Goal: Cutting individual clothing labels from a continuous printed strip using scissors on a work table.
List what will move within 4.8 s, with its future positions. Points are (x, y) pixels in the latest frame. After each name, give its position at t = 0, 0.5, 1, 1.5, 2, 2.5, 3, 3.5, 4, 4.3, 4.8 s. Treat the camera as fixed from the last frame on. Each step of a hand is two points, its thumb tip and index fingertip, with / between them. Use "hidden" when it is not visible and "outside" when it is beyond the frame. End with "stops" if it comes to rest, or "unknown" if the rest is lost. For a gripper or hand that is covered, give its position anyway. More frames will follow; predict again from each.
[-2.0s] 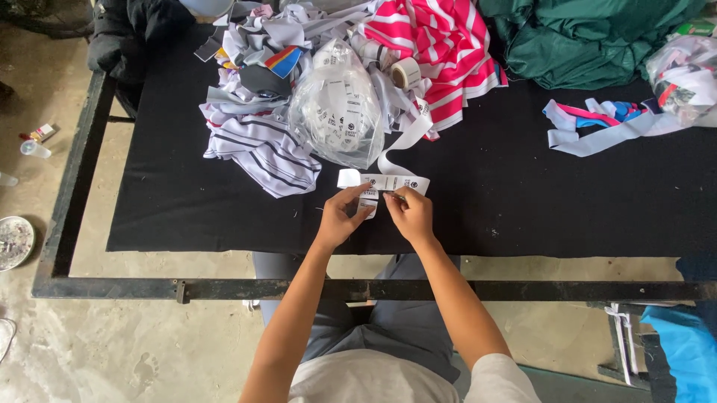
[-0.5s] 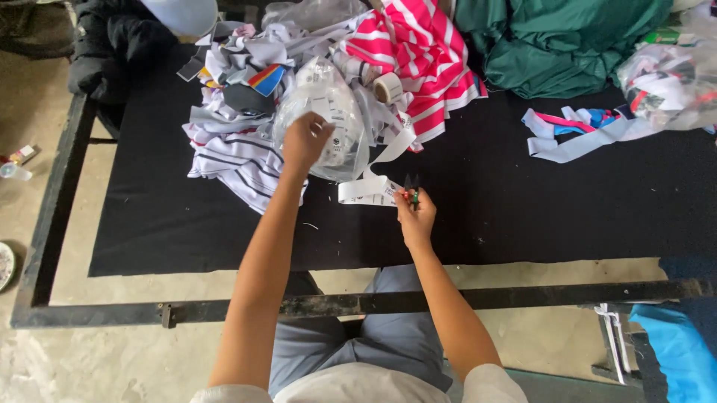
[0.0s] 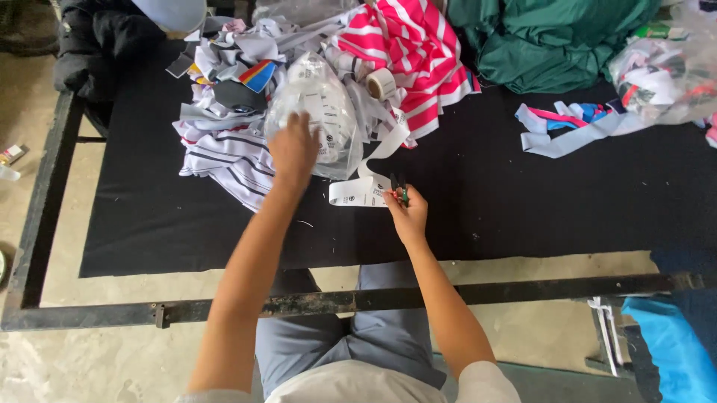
long white printed label strip: (361, 193) (362, 199) (360, 204) (362, 210) (354, 210) (350, 209) (304, 224) (295, 220) (306, 210) (357, 198) (385, 222)
small red and green thread snips: (400, 191) (389, 198) (382, 204) (378, 208) (376, 208) (375, 210) (373, 221) (394, 201) (421, 189) (442, 184) (433, 190)
left hand: (316, 131)/(307, 120) (347, 205)/(351, 189) (349, 205)/(348, 190) (346, 210)/(352, 202) (330, 200)/(335, 190) (324, 197)/(328, 185) (255, 197)/(254, 194) (211, 224)/(219, 203) (224, 218)/(226, 199) (328, 200)/(326, 207) (368, 209)/(385, 200)
right hand: (385, 193)/(390, 192) (373, 201)/(378, 199) (366, 208)/(368, 205) (371, 217)/(372, 218) (370, 219)/(368, 218) (370, 220)/(367, 222) (372, 232)/(366, 235) (388, 213)/(382, 212) (413, 190)/(408, 191) (427, 184)/(426, 176) (418, 183)/(419, 183)

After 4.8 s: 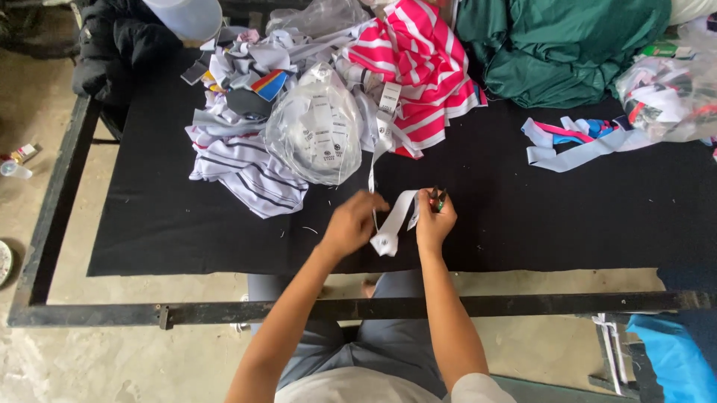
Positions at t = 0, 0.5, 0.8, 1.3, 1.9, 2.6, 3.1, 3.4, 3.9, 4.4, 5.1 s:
long white printed label strip: (389, 229) (393, 222) (384, 218) (352, 201) (349, 229) (360, 207) (394, 211) (474, 295) (418, 217) (371, 188) (376, 188)
small red and green thread snips: (437, 200) (430, 203) (428, 202) (430, 202) (422, 205) (407, 220) (479, 214) (570, 380) (453, 153) (415, 159) (415, 202)
left hand: (372, 217)/(389, 208) (408, 143)/(390, 114) (395, 140)/(372, 159) (336, 173)/(336, 199) (353, 209)/(326, 202) (361, 216)/(364, 205) (357, 253)/(362, 241) (355, 252)/(364, 239) (358, 285)/(370, 279) (359, 238)/(359, 242) (367, 248)/(360, 258)
right hand: (422, 193)/(424, 193) (418, 193)/(419, 195) (417, 191)/(418, 195) (418, 195)/(418, 197) (412, 197)/(414, 199) (385, 229)/(371, 207) (452, 225)/(422, 171) (526, 290)/(496, 256) (425, 163)/(426, 150) (410, 170)/(414, 148) (396, 201)/(385, 191)

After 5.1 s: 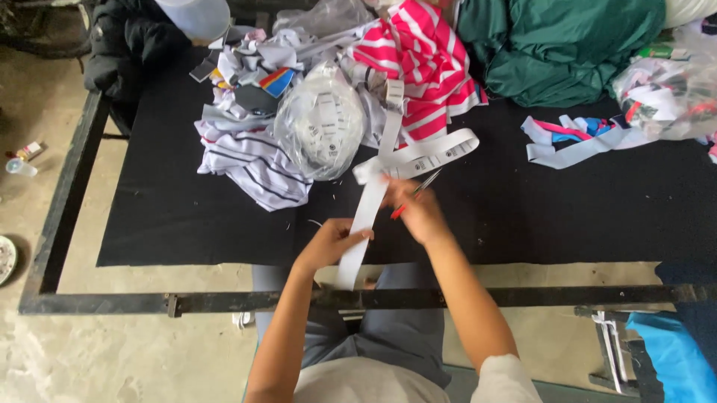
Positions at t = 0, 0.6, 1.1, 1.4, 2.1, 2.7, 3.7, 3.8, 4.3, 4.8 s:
long white printed label strip: (379, 179) (407, 165) (409, 169) (411, 165) (392, 164) (393, 171) (395, 170) (394, 171) (397, 167) (401, 164)
small red and green thread snips: (417, 193) (446, 179) (434, 183) (428, 186) (409, 195) (406, 203) (414, 203) (411, 205) (400, 203) (397, 182)
left hand: (370, 236)/(364, 246) (335, 189)/(336, 189) (377, 200)/(369, 172) (374, 196)/(373, 189) (358, 192)/(358, 180) (373, 206)/(369, 187) (370, 208)/(370, 181) (375, 215)/(376, 187) (366, 197)/(364, 184) (353, 186)/(349, 174)
right hand: (398, 192)/(387, 183) (433, 168)/(433, 153) (417, 178)/(424, 162) (415, 181)/(420, 166) (394, 193)/(397, 170) (389, 196)/(387, 179) (397, 201)/(387, 185) (394, 203)/(384, 187) (385, 205)/(388, 194) (392, 192)/(398, 179)

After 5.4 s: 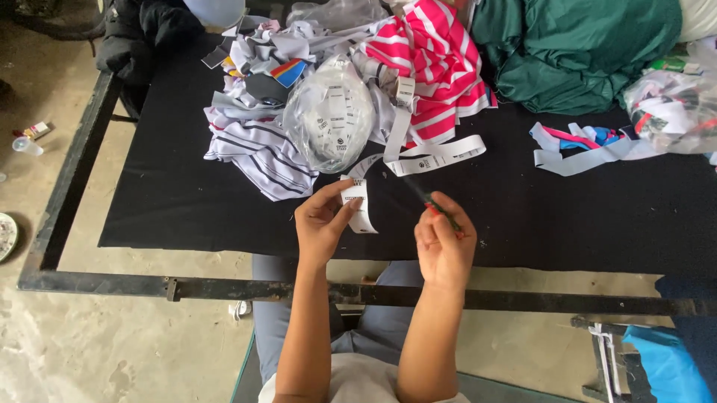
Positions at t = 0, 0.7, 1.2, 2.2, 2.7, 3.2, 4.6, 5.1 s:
long white printed label strip: (398, 163) (390, 164) (379, 166) (381, 170) stops
small red and green thread snips: (432, 205) (391, 222) (411, 228) (399, 217) stops
left hand: (358, 203)/(349, 185) (375, 222)/(372, 220) (369, 227)/(365, 204) (383, 230)/(381, 204) stops
right hand: (434, 218)/(436, 196) (389, 228)/(393, 217) (399, 230)/(407, 234) (401, 215)/(410, 225) stops

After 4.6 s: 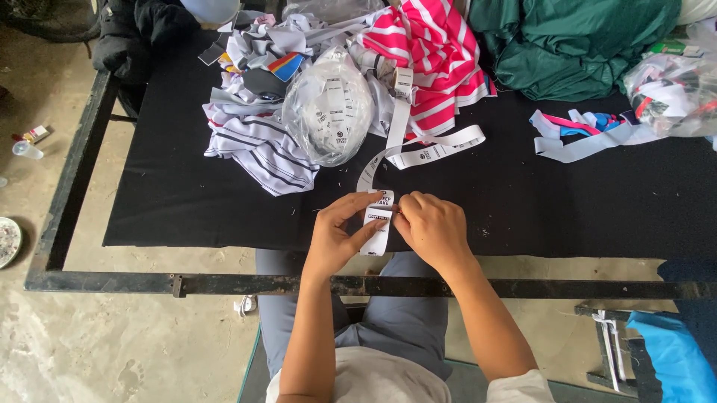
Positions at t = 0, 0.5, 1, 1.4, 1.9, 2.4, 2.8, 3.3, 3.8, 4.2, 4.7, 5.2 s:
long white printed label strip: (383, 160) (383, 160) (385, 156) (418, 187) (448, 195) (431, 189) (427, 184) (396, 228) (400, 241) (393, 227) (386, 240) (392, 213)
small red and green thread snips: (394, 208) (394, 208) (419, 212) (513, 173) (476, 180) (442, 200) (439, 195) (366, 282) (384, 282) (380, 262) (369, 304) (416, 243)
single white printed label: (375, 232) (376, 232) (378, 233) (332, 260) (337, 238) (319, 105) hidden hidden hidden hidden hidden hidden
left hand: (385, 223)/(382, 196) (385, 223)/(383, 196) (387, 225)/(388, 203) (335, 238)/(343, 222) (348, 234)/(354, 203) (334, 98)/(328, 96) (350, 139)/(352, 143) (380, 183)/(377, 199) (391, 207)/(382, 205) (389, 203)/(379, 209) (398, 206)/(400, 216) (366, 165)/(369, 165)
right hand: (398, 208)/(407, 216) (397, 208)/(406, 215) (402, 232)/(395, 182) (490, 172)/(482, 134) (464, 177)/(465, 174) (436, 201)/(441, 184) (431, 196)/(435, 181) (372, 280)/(361, 275) (379, 285)/(363, 272) (367, 263)/(360, 250) (353, 301)/(348, 290) (391, 245)/(396, 223)

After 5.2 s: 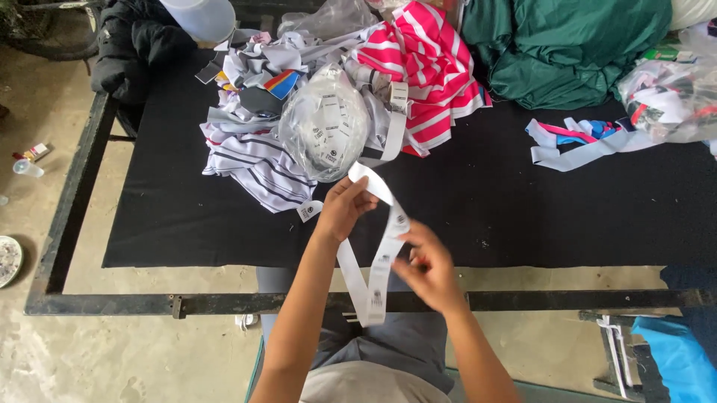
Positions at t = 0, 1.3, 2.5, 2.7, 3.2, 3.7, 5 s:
long white printed label strip: (392, 229) (385, 204) (420, 201) (402, 198) (387, 188) (394, 194) (412, 188)
small red and green thread snips: (417, 260) (403, 203) (485, 201) (444, 194) (426, 218) (441, 206) (517, 221)
left hand: (365, 181)/(369, 181) (383, 213)/(382, 202) (376, 209)/(382, 216) (375, 195)/(378, 201) (354, 178)/(352, 166) (393, 218)/(390, 174) (284, 179)/(282, 168)
right hand: (392, 262)/(397, 240) (390, 209)/(392, 210) (483, 181)/(480, 173) (430, 190)/(432, 167) (421, 203)/(397, 194) (433, 205)/(413, 191) (538, 206)/(539, 193)

